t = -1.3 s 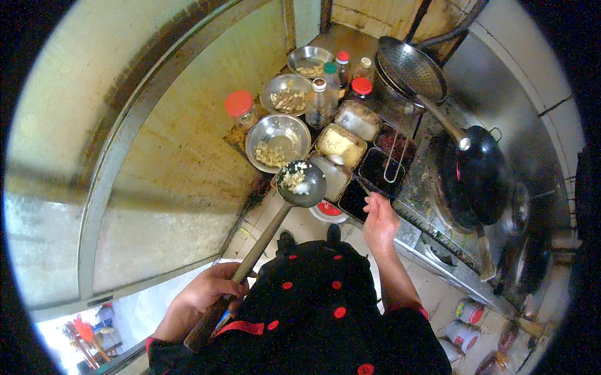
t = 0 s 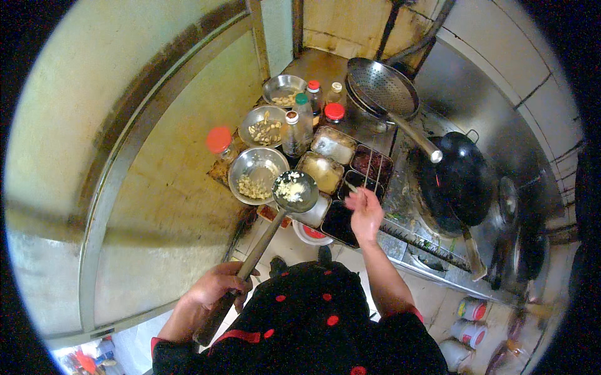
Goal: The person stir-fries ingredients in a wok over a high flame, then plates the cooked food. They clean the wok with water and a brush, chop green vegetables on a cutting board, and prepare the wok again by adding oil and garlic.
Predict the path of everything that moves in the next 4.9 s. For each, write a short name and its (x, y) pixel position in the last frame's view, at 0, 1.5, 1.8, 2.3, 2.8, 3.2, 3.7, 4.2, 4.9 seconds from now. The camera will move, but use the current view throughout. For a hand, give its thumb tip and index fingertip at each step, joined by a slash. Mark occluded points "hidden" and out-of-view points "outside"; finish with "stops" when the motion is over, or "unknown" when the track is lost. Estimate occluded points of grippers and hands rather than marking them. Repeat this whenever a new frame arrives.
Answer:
long-handled metal ladle: (267, 236) (287, 215) (276, 215) (462, 206) (490, 222) (515, 234) (519, 228) (515, 208) (500, 231)
small metal seasoning spoon: (352, 187) (373, 163) (352, 171) hidden hidden hidden hidden hidden hidden
portion of chopped garlic: (290, 189) (311, 169) (306, 155) (484, 148) (455, 188) (455, 188) (455, 188) (455, 188) hidden
left hand: (247, 288)/(255, 278) (271, 260)/(279, 251) (253, 276)/(262, 258) (430, 240)/(418, 217) (290, 298)/(288, 297) (355, 317)/(345, 308) (365, 350)/(354, 345) (407, 363)/(393, 361) (448, 357)/(436, 360)
right hand: (361, 191)/(359, 189) (381, 163)/(378, 161) (351, 190)/(359, 181) (404, 257)/(412, 247) (468, 266)/(478, 252) (503, 254)/(506, 247) (514, 244)/(514, 243) (509, 237)/(511, 223) (497, 244)/(495, 234)

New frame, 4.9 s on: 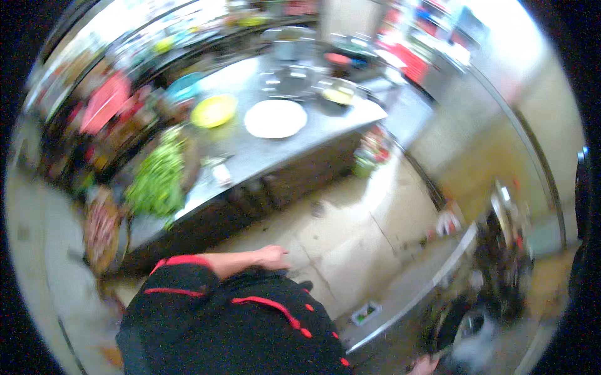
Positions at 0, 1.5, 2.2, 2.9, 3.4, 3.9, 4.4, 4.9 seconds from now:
long-handled metal ladle: (451, 347) (177, 169) (153, 168) (349, 152) (489, 332) (477, 331) (394, 263) (241, 142)
large bunch of chopped leafy greens: (158, 178) (147, 169) (127, 138) (350, 33) (513, 291) (483, 312) (483, 312) hidden
left hand: (289, 268)/(285, 255) (168, 180)/(145, 171) (142, 157)/(122, 142) (335, 68)/(333, 20) (495, 297)/(517, 277) (384, 275)/(376, 271) (255, 233)/(255, 224) (182, 172)/(178, 161)
right hand: (433, 351)/(440, 349) (197, 209)/(201, 187) (160, 213)/(171, 189) (308, 243)/(338, 197) (457, 345)/(468, 346) (443, 352)/(462, 348) (451, 330)/(457, 327) (247, 206)/(254, 182)

